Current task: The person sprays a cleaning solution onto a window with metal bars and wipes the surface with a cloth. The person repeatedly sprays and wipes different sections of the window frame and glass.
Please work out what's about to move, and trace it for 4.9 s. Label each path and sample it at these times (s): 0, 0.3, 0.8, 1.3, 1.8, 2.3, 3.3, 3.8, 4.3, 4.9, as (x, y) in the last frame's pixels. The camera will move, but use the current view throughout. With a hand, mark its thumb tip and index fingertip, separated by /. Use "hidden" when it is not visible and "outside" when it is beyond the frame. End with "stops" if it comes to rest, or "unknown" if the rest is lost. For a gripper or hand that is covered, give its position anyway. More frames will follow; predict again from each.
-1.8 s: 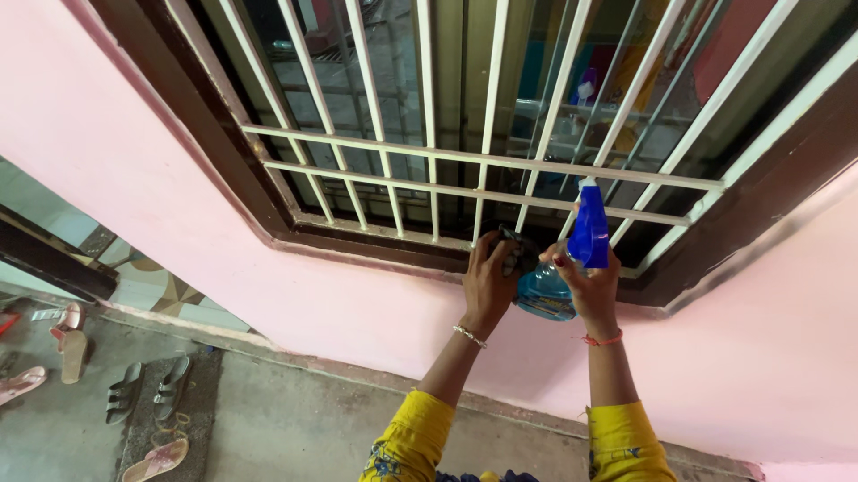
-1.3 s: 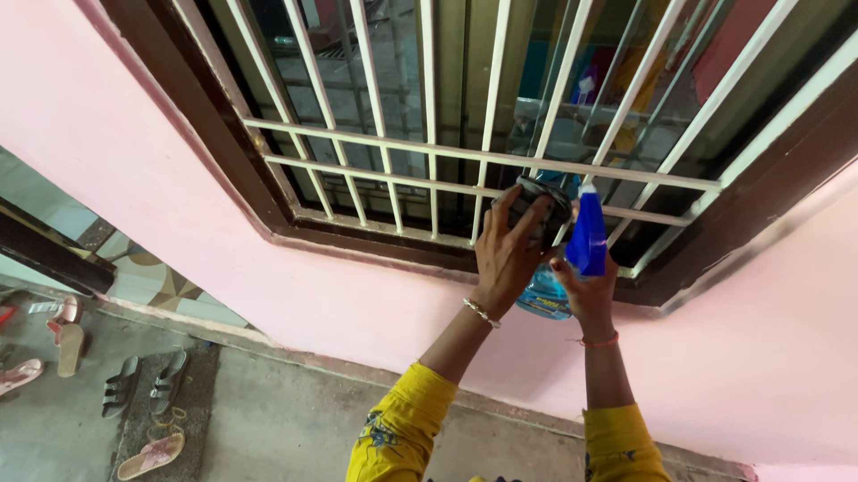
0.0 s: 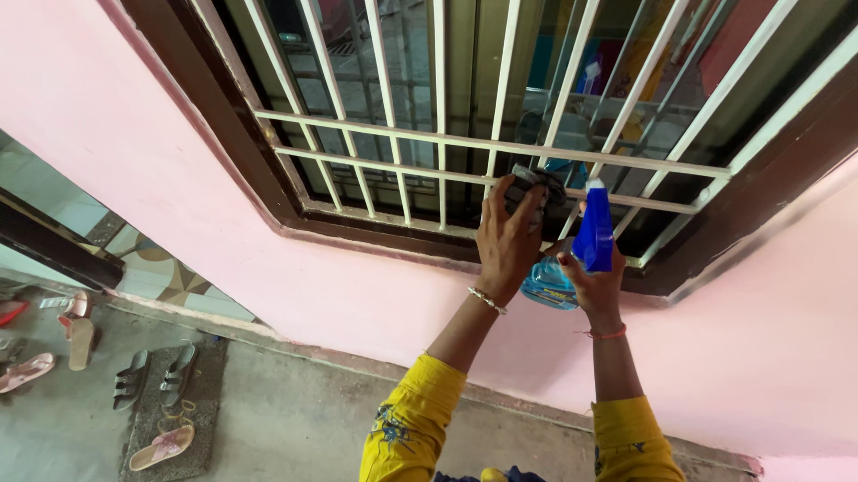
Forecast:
dark grey patterned cloth: (535, 191) (524, 190) (431, 183) (505, 195) (514, 198) (437, 185) (437, 179) (440, 183) (501, 191) (426, 186)
left hand: (538, 217)/(540, 188) (522, 216)/(527, 189) (439, 201)/(434, 175) (508, 214)/(513, 188) (512, 220)/(520, 197) (444, 202)/(439, 179) (444, 200)/(438, 173) (453, 197)/(441, 175) (502, 214)/(503, 188) (441, 191)/(428, 175)
right hand: (558, 255)/(587, 208) (559, 254)/(584, 209) (549, 258)/(573, 209) (550, 255)/(575, 212) (552, 257)/(579, 212) (556, 257)/(579, 210) (558, 254)/(585, 207) (555, 253)/(582, 208) (567, 253)/(595, 210) (574, 236)/(603, 198)

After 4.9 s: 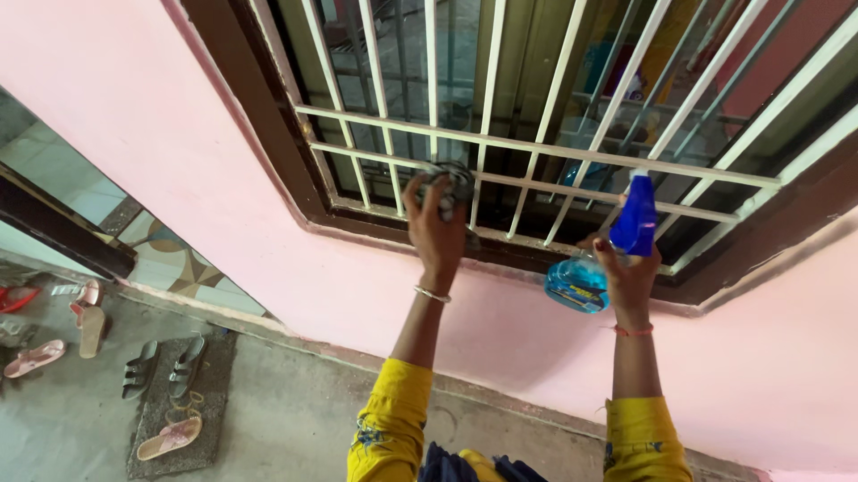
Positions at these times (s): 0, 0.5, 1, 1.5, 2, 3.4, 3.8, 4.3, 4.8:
blue spray bottle: (613, 246) (565, 247) (562, 245) (563, 244) (526, 241) (505, 237) stops
dark grey patterned cloth: (448, 186) (509, 218) (505, 205) (507, 241) (464, 194) (475, 198) (427, 183) (468, 189) (429, 179)
left hand: (462, 192)/(450, 175) (516, 238)/(511, 211) (510, 218)/(508, 191) (503, 255)/(501, 229) (470, 212)/(460, 187) (482, 219)/(472, 190) (432, 201)/(423, 178) (465, 205)/(463, 182) (431, 201)/(425, 176)
right hand: (596, 238)/(624, 201) (546, 244)/(571, 200) (543, 243)/(570, 200) (546, 244)/(570, 200) (507, 240)/(531, 199) (483, 235)/(508, 194) stops

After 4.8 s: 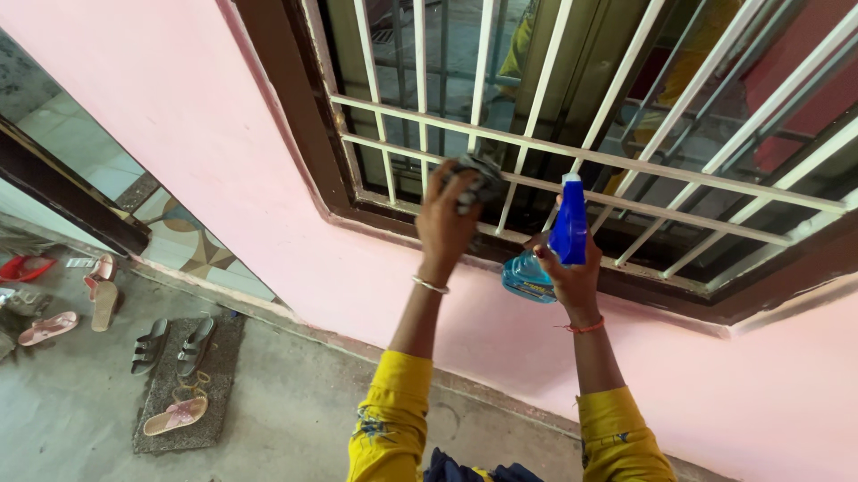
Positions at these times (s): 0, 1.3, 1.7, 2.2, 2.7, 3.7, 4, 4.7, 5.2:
blue spray bottle: (555, 248) (555, 245) (557, 247) (553, 247) (555, 238) (487, 227) (484, 225) (492, 227) (492, 230)
dark grey patterned cloth: (476, 181) (422, 188) (464, 201) (463, 192) (463, 225) (377, 162) (455, 186) (368, 161) (415, 154)
left hand: (475, 203)/(473, 177) (436, 203)/(418, 182) (475, 217)/(461, 194) (472, 205)/(459, 181) (470, 240)/(463, 216) (386, 179)/(375, 153) (459, 199)/(453, 175) (376, 177)/(363, 152) (428, 178)/(412, 151)
right hand: (534, 245)/(560, 199) (538, 242)/(560, 198) (539, 244)/(561, 199) (534, 247)/(559, 198) (535, 234)/(562, 191) (467, 226)/(488, 182) (465, 224)/(486, 180) (473, 224)/(491, 184) (478, 224)/(488, 196)

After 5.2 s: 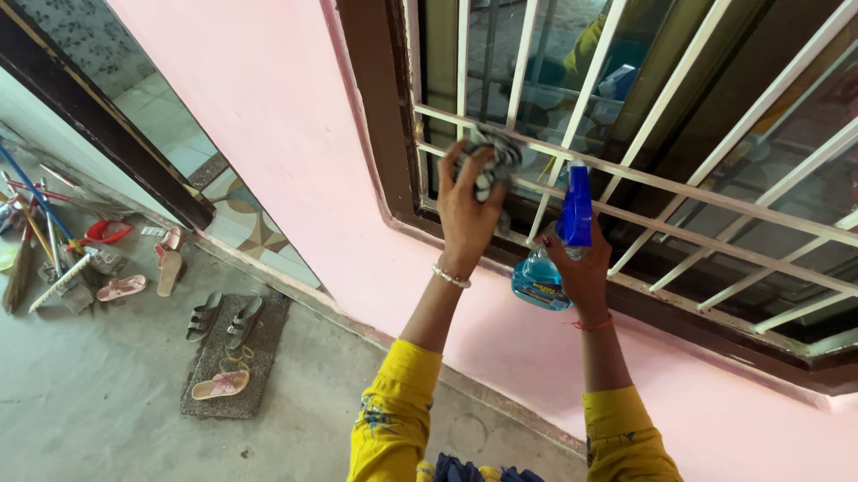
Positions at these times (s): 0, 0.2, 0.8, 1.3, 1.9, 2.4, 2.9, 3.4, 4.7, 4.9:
blue spray bottle: (560, 244) (558, 245) (556, 244) (554, 247) (562, 243) (566, 237) (566, 240) (565, 242) (544, 252) (522, 240)
dark grey patterned cloth: (492, 158) (509, 152) (496, 220) (492, 195) (490, 183) (488, 217) (489, 214) (490, 215) (453, 204) (453, 179)
left hand: (501, 183)/(491, 154) (532, 175)/(503, 144) (498, 236)/(496, 208) (495, 214)/(489, 186) (515, 185)/(487, 178) (501, 219)/(487, 211) (505, 216)/(486, 200) (512, 226)/(488, 210) (466, 201)/(449, 192) (466, 175)/(451, 166)
right hand: (546, 236)/(560, 208) (539, 238)/(559, 207) (537, 241)/(559, 201) (532, 244)/(558, 200) (541, 240)/(565, 200) (548, 233)/(565, 200) (548, 234)/(570, 190) (546, 239)/(573, 190) (525, 247)/(562, 215) (504, 233)/(543, 204)

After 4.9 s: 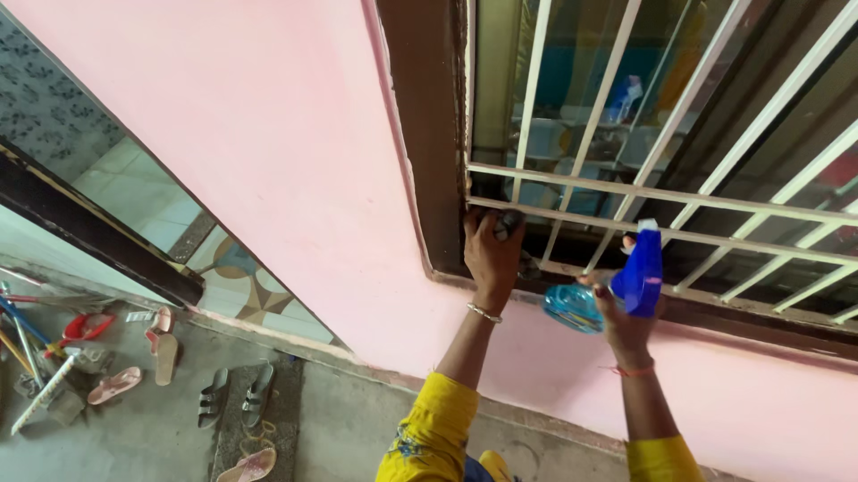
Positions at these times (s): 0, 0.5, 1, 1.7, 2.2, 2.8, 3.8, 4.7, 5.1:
blue spray bottle: (617, 289) (608, 266) (594, 278) (589, 283) (595, 289) (648, 302) (642, 308) (649, 312) (665, 315)
dark grey patterned cloth: (507, 228) (503, 254) (506, 242) (469, 212) (485, 259) (499, 261) (531, 276) (555, 291) (501, 264)
left hand: (521, 221)/(500, 213) (523, 256)/(504, 246) (528, 247)/(505, 235) (490, 224)/(469, 203) (497, 277)/(487, 255) (545, 284)/(497, 253) (548, 294)/(535, 261) (556, 312)/(557, 283) (531, 284)/(510, 254)
right hand: (596, 286)/(627, 243) (591, 260)/(611, 214) (573, 276)/(595, 228) (563, 287)/(588, 243) (567, 299)/(590, 244) (626, 304)/(652, 254) (617, 318)/(646, 261) (625, 318)/(654, 263) (641, 321)/(669, 264)

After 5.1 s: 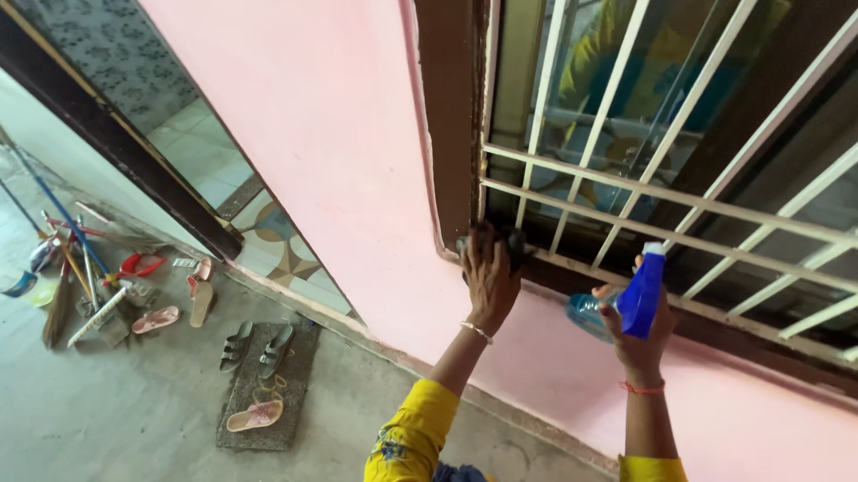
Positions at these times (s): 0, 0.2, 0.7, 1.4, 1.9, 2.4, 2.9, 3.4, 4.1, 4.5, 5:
blue spray bottle: (623, 303) (622, 302) (745, 353) (697, 316) (653, 298) (649, 297) (649, 296) (654, 309) (807, 343) (783, 339) (780, 341)
dark grey patterned cloth: (495, 246) (508, 248) (621, 304) (521, 262) (522, 269) (563, 283) (490, 252) (494, 252) (615, 297) (542, 271) (574, 269)
left hand: (519, 269)/(503, 237) (524, 263)/(510, 240) (614, 323)/(628, 305) (521, 281)/(528, 260) (521, 286)/(526, 266) (570, 294)/(579, 279) (489, 270)/(491, 249) (498, 276)/(496, 248) (610, 310)/(618, 290) (551, 290)/(552, 265) (593, 277)/(579, 253)
right hand: (599, 303)/(636, 260) (596, 303)/(633, 257) (720, 355)/(746, 303) (674, 320)/(703, 268) (630, 295)/(661, 248) (628, 291)/(658, 246) (628, 297)/(661, 252) (629, 309)/(665, 266) (780, 343)/(815, 291) (762, 335)/(791, 286) (761, 338)/(790, 286)

